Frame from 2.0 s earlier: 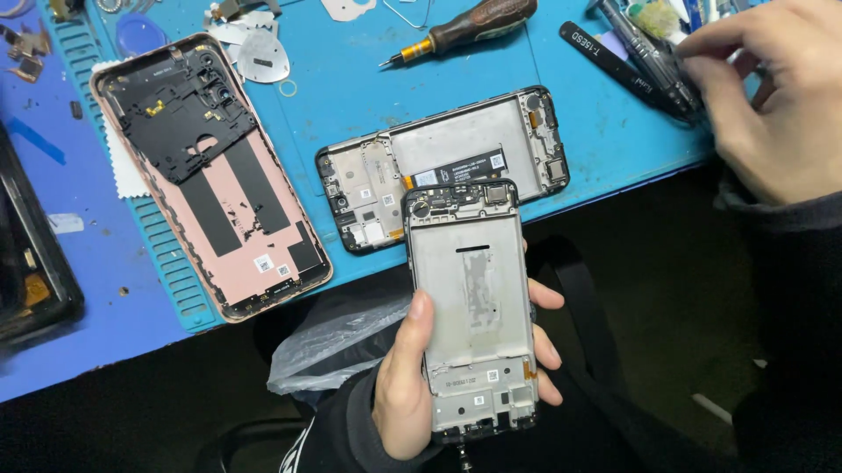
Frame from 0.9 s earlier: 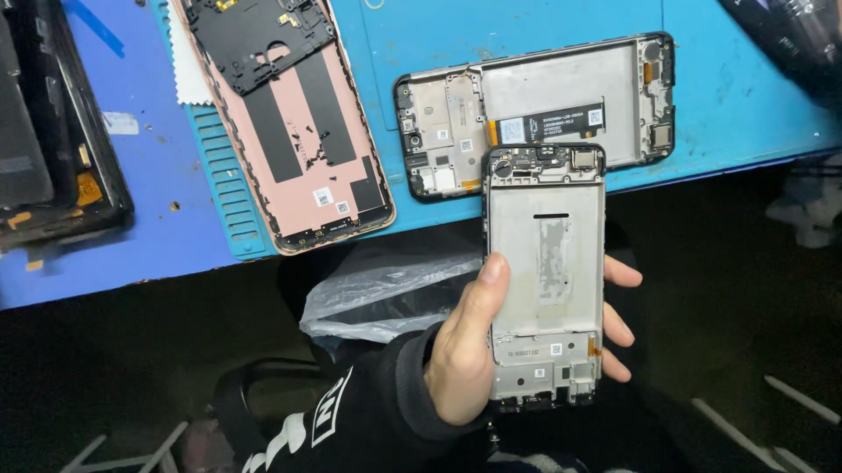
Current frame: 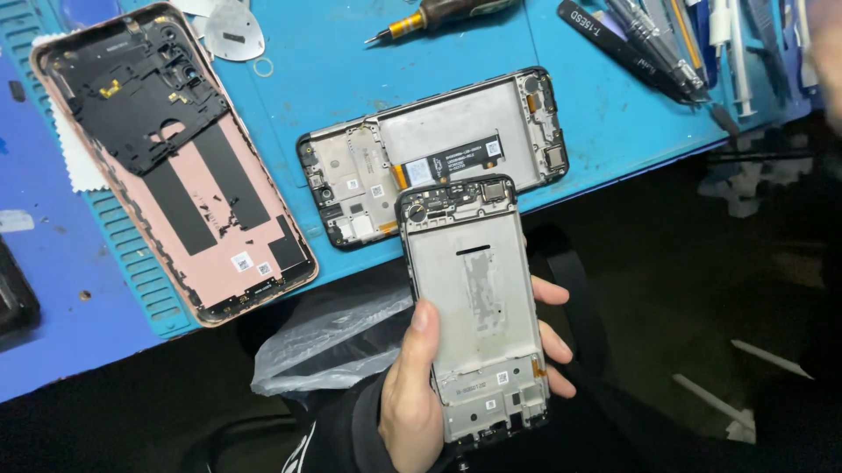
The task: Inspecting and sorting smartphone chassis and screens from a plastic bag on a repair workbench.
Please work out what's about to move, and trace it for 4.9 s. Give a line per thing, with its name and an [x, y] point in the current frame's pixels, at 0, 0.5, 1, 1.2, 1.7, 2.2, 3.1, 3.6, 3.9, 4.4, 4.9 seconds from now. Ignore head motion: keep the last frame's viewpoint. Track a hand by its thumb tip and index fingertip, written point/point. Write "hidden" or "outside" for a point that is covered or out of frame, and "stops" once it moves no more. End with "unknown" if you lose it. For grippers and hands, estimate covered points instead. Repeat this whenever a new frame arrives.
bare silver phone chassis: [474, 311] [471, 302] [476, 301] [488, 298] [488, 298] [483, 299] [474, 295] [481, 302] [480, 302] [485, 297] [491, 290]
black tweezers: [622, 54] [621, 61] [677, 184] [576, 231] [458, 258] [594, 194] [693, 176] [681, 152] [642, 199] [537, 266] [521, 257]
left hand: [418, 289]/[527, 267] [411, 279]/[529, 266] [418, 281]/[528, 265] [432, 289]/[540, 289] [446, 298]/[542, 297] [434, 292]/[540, 280] [422, 287]/[522, 264] [420, 287]/[532, 261] [420, 287]/[533, 268] [427, 284]/[539, 270] [443, 289]/[542, 287]

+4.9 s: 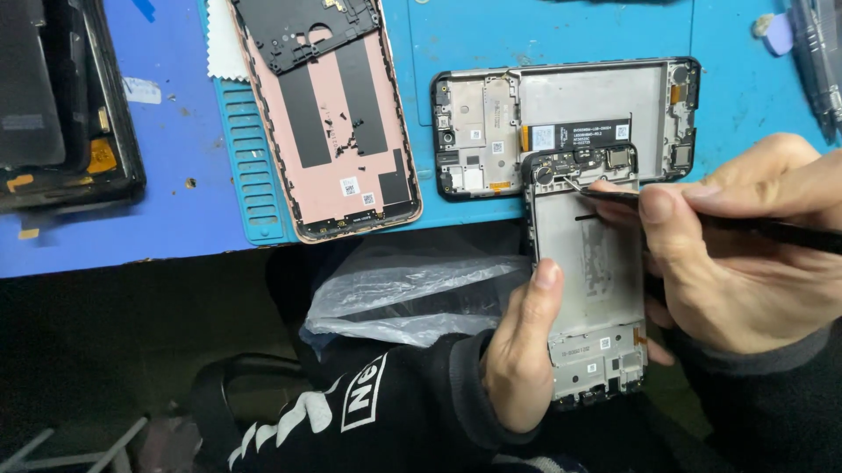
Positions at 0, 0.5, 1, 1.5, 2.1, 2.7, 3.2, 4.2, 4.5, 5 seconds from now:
black tweezers: [730, 222] [728, 220] [726, 208] [711, 250] [709, 259] [702, 264] [676, 274] [677, 194] [614, 207] [594, 209]
left hand: [539, 263]/[637, 285] [540, 262]/[635, 286] [540, 259]/[639, 280] [540, 262]/[636, 293] [539, 265]/[629, 298] [539, 275]/[579, 284] [539, 273]/[579, 285] [531, 259]/[629, 283] [535, 257]/[637, 286] [537, 254]/[632, 291]
right hand: [669, 204]/[703, 218] [658, 201]/[708, 199] [660, 191]/[704, 184] [641, 226]/[620, 205] [641, 233]/[606, 203] [623, 236]/[600, 222] [647, 234]/[627, 283] [636, 177]/[618, 141] [650, 198]/[572, 150] [646, 191]/[580, 142]

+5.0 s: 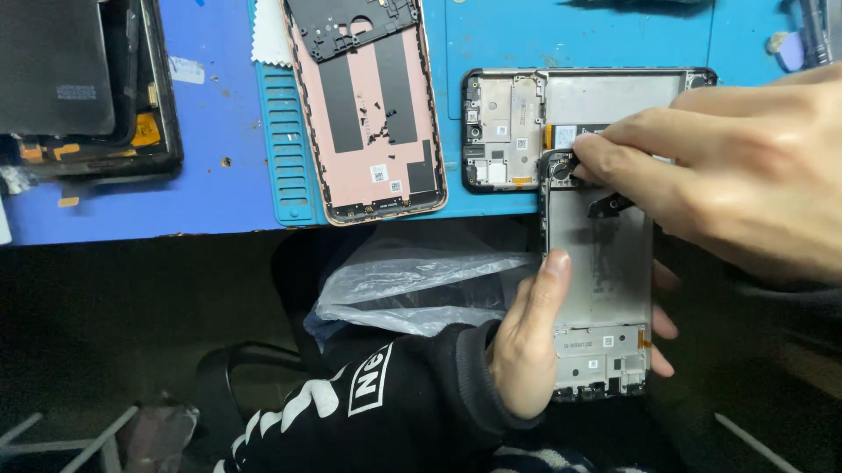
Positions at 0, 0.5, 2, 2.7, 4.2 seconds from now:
black tweezers: [605, 204] [625, 190] [668, 142] [667, 136] [763, 78]
small charging circuit board: [589, 165] [587, 165] [601, 170] [598, 169] [623, 122]
left hand: [548, 247]/[640, 286] [551, 249]/[645, 291] [555, 251]/[660, 294] stops
right hand: [657, 187]/[593, 136] [652, 194]/[599, 136] [631, 182]/[623, 144] [635, 179]/[624, 139] [661, 126]/[654, 114]

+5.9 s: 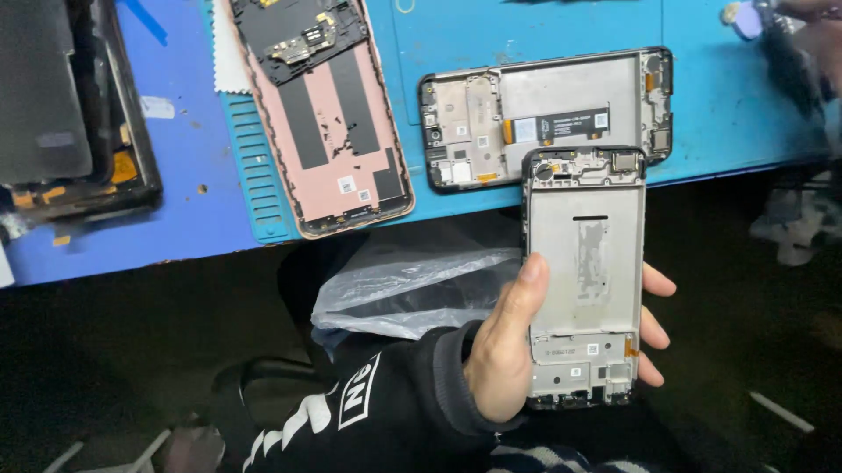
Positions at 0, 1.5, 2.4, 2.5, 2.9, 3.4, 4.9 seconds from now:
bare silver phone chassis: [584, 277] [562, 236] [565, 217] [553, 226] [569, 192] [585, 128] [548, 237]
left hand: [527, 244]/[641, 262] [493, 204]/[613, 221] [490, 192]/[625, 193] [476, 192]/[612, 185] [430, 156]/[607, 146] [423, 173]/[489, 152] [452, 177]/[481, 103]

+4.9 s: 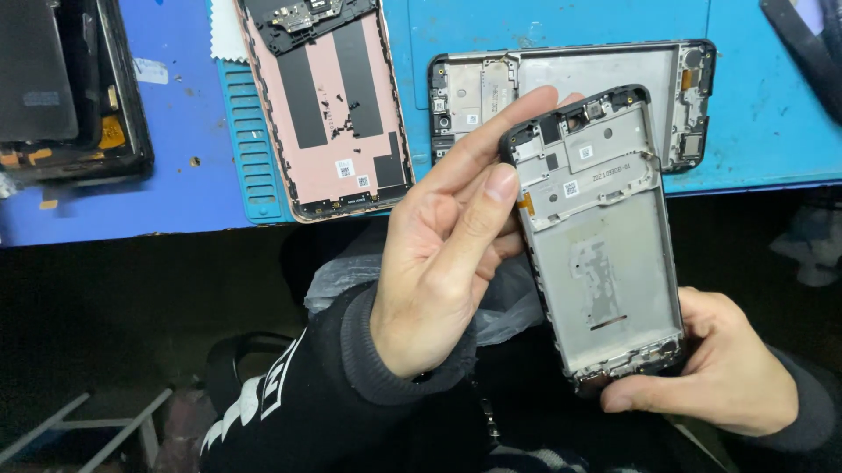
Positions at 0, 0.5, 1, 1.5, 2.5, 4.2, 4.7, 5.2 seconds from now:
bare silver phone chassis: [592, 240] [671, 211] [652, 135] [568, 217] [556, 253] [622, 309] [617, 308] [624, 294]
left hand: [510, 172]/[543, 94] [610, 292]/[610, 182] [701, 261]/[572, 81] [467, 201]/[608, 135] [467, 232]/[587, 177] [550, 294]/[643, 250] [549, 290]/[643, 250] [522, 277]/[647, 232]
right hand: [617, 400]/[609, 334] [644, 370]/[651, 290] [638, 284]/[683, 217] [530, 377]/[534, 345] [704, 191]/[719, 76] unknown

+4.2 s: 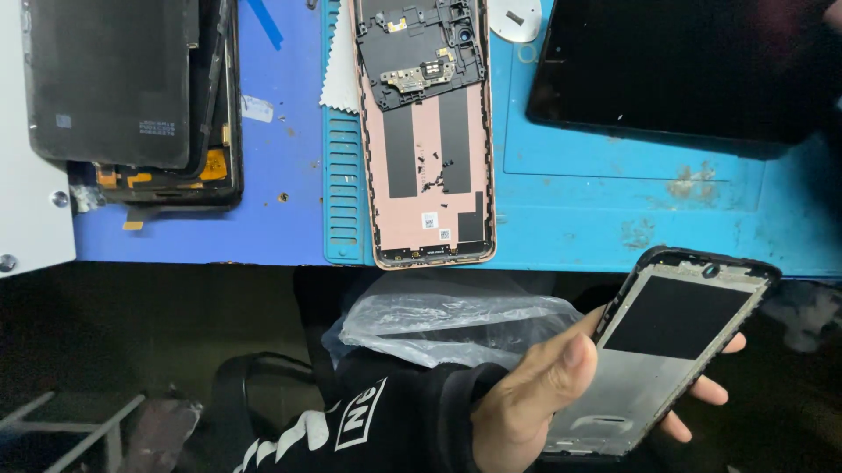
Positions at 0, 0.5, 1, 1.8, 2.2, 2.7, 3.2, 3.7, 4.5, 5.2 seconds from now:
bare silver phone chassis: [651, 357] [644, 356] [667, 347] [625, 217] [653, 130] [621, 126] [627, 132] [619, 125] [645, 116] [643, 115]
left hand: [586, 336]/[670, 301] [582, 331]/[669, 301] [576, 320]/[685, 288] [530, 177]/[686, 170] [534, 91]/[690, 99] [512, 86]/[670, 94] [499, 81]/[669, 73] [504, 99]/[658, 93] [506, 88]/[646, 51] [535, 100]/[694, 90]

